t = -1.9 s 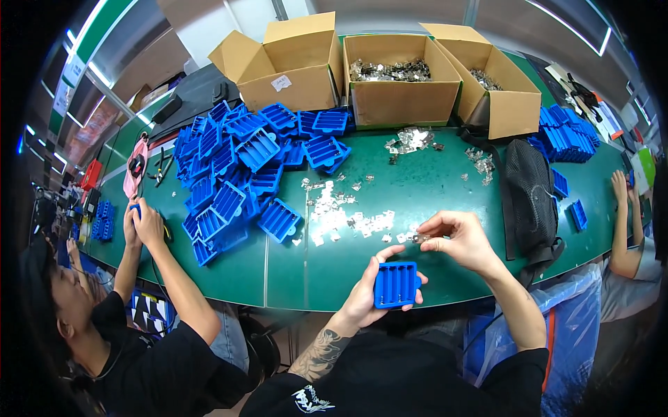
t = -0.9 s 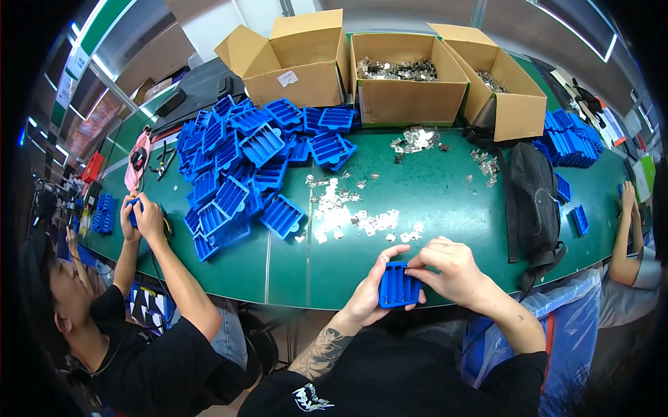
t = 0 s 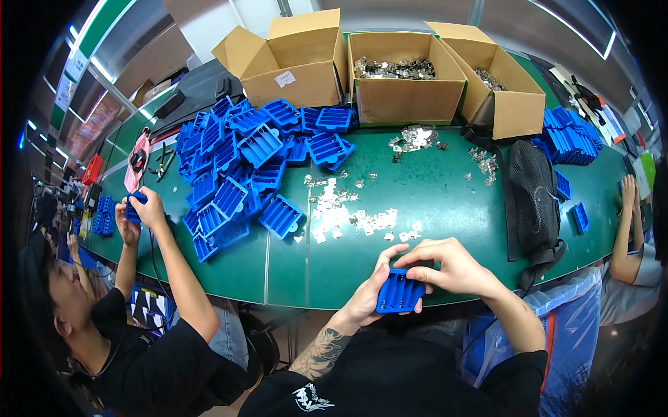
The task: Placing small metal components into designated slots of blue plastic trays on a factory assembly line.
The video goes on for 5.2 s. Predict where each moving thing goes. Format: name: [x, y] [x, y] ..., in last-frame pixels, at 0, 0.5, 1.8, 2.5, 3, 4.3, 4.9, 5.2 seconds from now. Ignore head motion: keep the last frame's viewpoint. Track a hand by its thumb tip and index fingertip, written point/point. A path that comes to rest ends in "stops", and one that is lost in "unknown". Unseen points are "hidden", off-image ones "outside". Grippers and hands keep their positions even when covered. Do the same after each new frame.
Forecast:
blue plastic slotted tray: [400, 292] [400, 298] [396, 289] [396, 285] [396, 285] [397, 292] [289, 184] [217, 185]
small metal contact clip: hidden hidden [462, 178] [414, 267] [414, 268] hidden hidden hidden
left hand: [381, 258]/[409, 245] [390, 265]/[411, 246] [376, 256]/[402, 242] [373, 252]/[402, 242] [374, 251]/[405, 244] [384, 260]/[407, 243] [329, 248]/[351, 234] [330, 252]/[353, 238]
right hand: [410, 275]/[401, 265] [405, 283]/[396, 281] [463, 178]/[464, 177] [420, 269]/[418, 261] [422, 269]/[421, 263] [418, 278]/[407, 270] [318, 160]/[314, 163] [261, 162]/[260, 154]

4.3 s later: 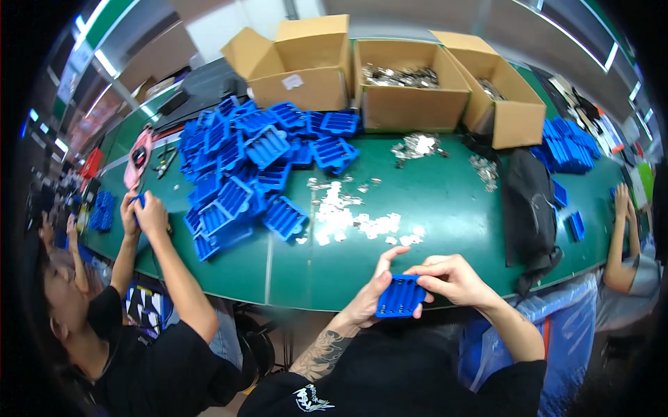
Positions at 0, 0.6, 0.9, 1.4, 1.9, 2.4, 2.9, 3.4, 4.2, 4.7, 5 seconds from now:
blue plastic slotted tray: [400, 296] [297, 187] [224, 184] stops
blue plastic slotted tray: [576, 225] [576, 225] [576, 225] [576, 225] [571, 222] [545, 205] [353, 282] [341, 275] [391, 285] [393, 289] [397, 292]
small metal contact clip: hidden hidden hidden hidden hidden hidden hidden [356, 225] [406, 262] [391, 270] hidden
left hand: [388, 264]/[409, 248] [333, 251]/[354, 239] [334, 255]/[357, 242] [340, 257]/[350, 243] [348, 259]/[355, 243] [352, 262]/[364, 247] [319, 258]/[354, 246] [306, 254]/[341, 240] [367, 254]/[396, 246] [373, 256]/[396, 244] [381, 258]/[401, 246]
right hand: [420, 283]/[408, 275] [325, 164]/[321, 167] [269, 164]/[267, 156] [491, 170]/[484, 158] [565, 233]/[579, 214] [537, 231]/[548, 191] [372, 293]/[357, 253] [364, 231]/[361, 222] [396, 268]/[396, 262] [399, 279]/[401, 272] [401, 281]/[402, 273]

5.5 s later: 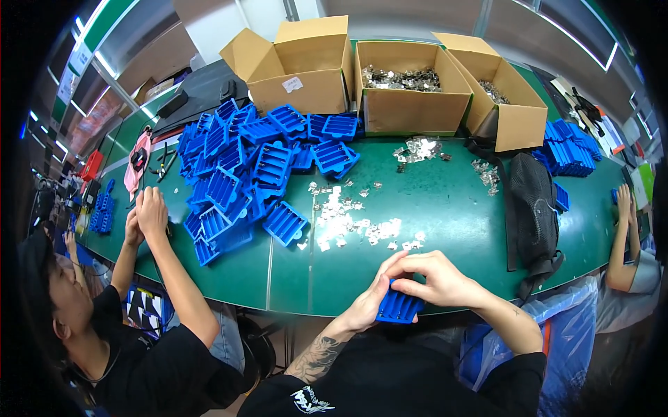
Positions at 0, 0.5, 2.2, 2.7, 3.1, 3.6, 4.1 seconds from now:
blue plastic slotted tray: [400, 303] [393, 292] [392, 291] [396, 303] [396, 305] [396, 303] [395, 295]
small metal contact clip: hidden [399, 166] [396, 275] [400, 288] hidden hidden hidden
left hand: [381, 268]/[402, 252] [369, 261]/[392, 246] [372, 261]/[391, 246] [381, 273]/[399, 252] [385, 276]/[400, 251] [383, 274]/[399, 250] [373, 265]/[394, 246]
right hand: [395, 286]/[385, 275] [409, 169]/[401, 164] [406, 280]/[401, 266] [406, 291]/[396, 279] [405, 297]/[392, 286] [405, 292]/[390, 284] [411, 278]/[395, 268]

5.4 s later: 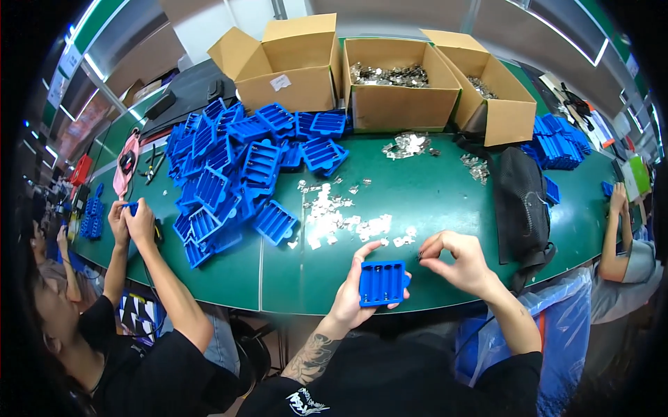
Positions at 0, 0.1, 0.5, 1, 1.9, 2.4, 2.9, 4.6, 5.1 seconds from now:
small metal contact clip: [421, 255] [412, 261] [425, 242] [428, 235] [404, 267] [401, 272] hidden hidden hidden
right hand: [426, 260]/[428, 253] [419, 264]/[420, 256] [434, 246]/[432, 237] [436, 239]/[433, 228] [412, 276]/[414, 270] [409, 276]/[409, 271] [410, 280]/[402, 269] [552, 183]/[545, 174] [553, 198]/[553, 189]

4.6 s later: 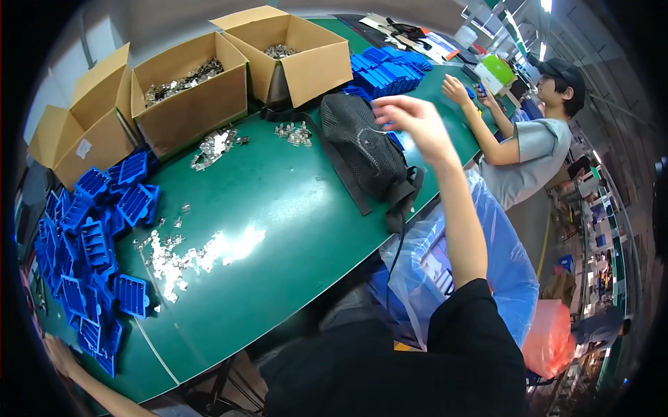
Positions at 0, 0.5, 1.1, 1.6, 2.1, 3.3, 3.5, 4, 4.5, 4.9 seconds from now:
blue plastic slotted tray: hidden [394, 117] [397, 99] [225, 309] [195, 322] [268, 293] [272, 296] [265, 293] [258, 293] [257, 291]
small metal contact clip: hidden hidden hidden hidden [183, 235] [244, 279] hidden hidden hidden hidden
right hand: [386, 109]/[375, 104] [402, 123]/[397, 114] [401, 111]/[404, 105] [257, 326]/[233, 316] [190, 237]/[182, 231] [256, 277]/[247, 272] [257, 282]/[245, 273] [266, 204]/[256, 196] [269, 236]/[261, 230] [275, 248]/[276, 239]

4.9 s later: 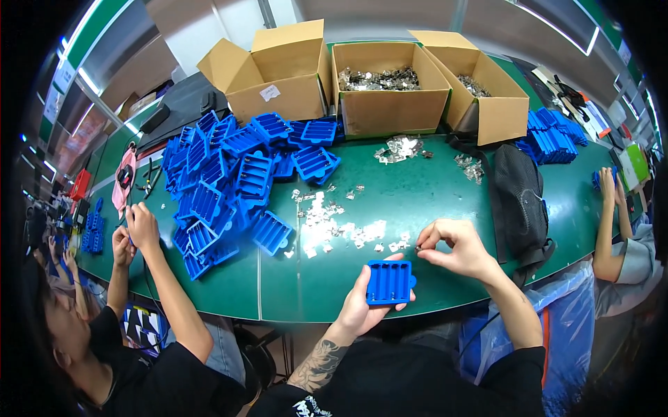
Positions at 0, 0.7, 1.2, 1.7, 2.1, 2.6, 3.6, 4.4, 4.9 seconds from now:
small metal contact clip: [419, 249] [399, 266] [401, 265] [401, 265] hidden hidden hidden hidden hidden
small metal contact clip: hidden hidden hidden hidden hidden hidden hidden [435, 227] [405, 263]
left hand: [362, 261]/[400, 255] [360, 261]/[398, 254] [359, 261]/[397, 252] [361, 263]/[397, 252] [364, 268]/[390, 249] [362, 265]/[385, 246] [360, 264]/[392, 248] stops
right hand: [422, 256]/[428, 249] [404, 271]/[406, 260] [406, 269]/[407, 258] [406, 270]/[408, 260] [410, 272]/[400, 264] [411, 265]/[396, 254] [444, 191]/[436, 182] [435, 233]/[429, 212] [413, 267]/[410, 256]

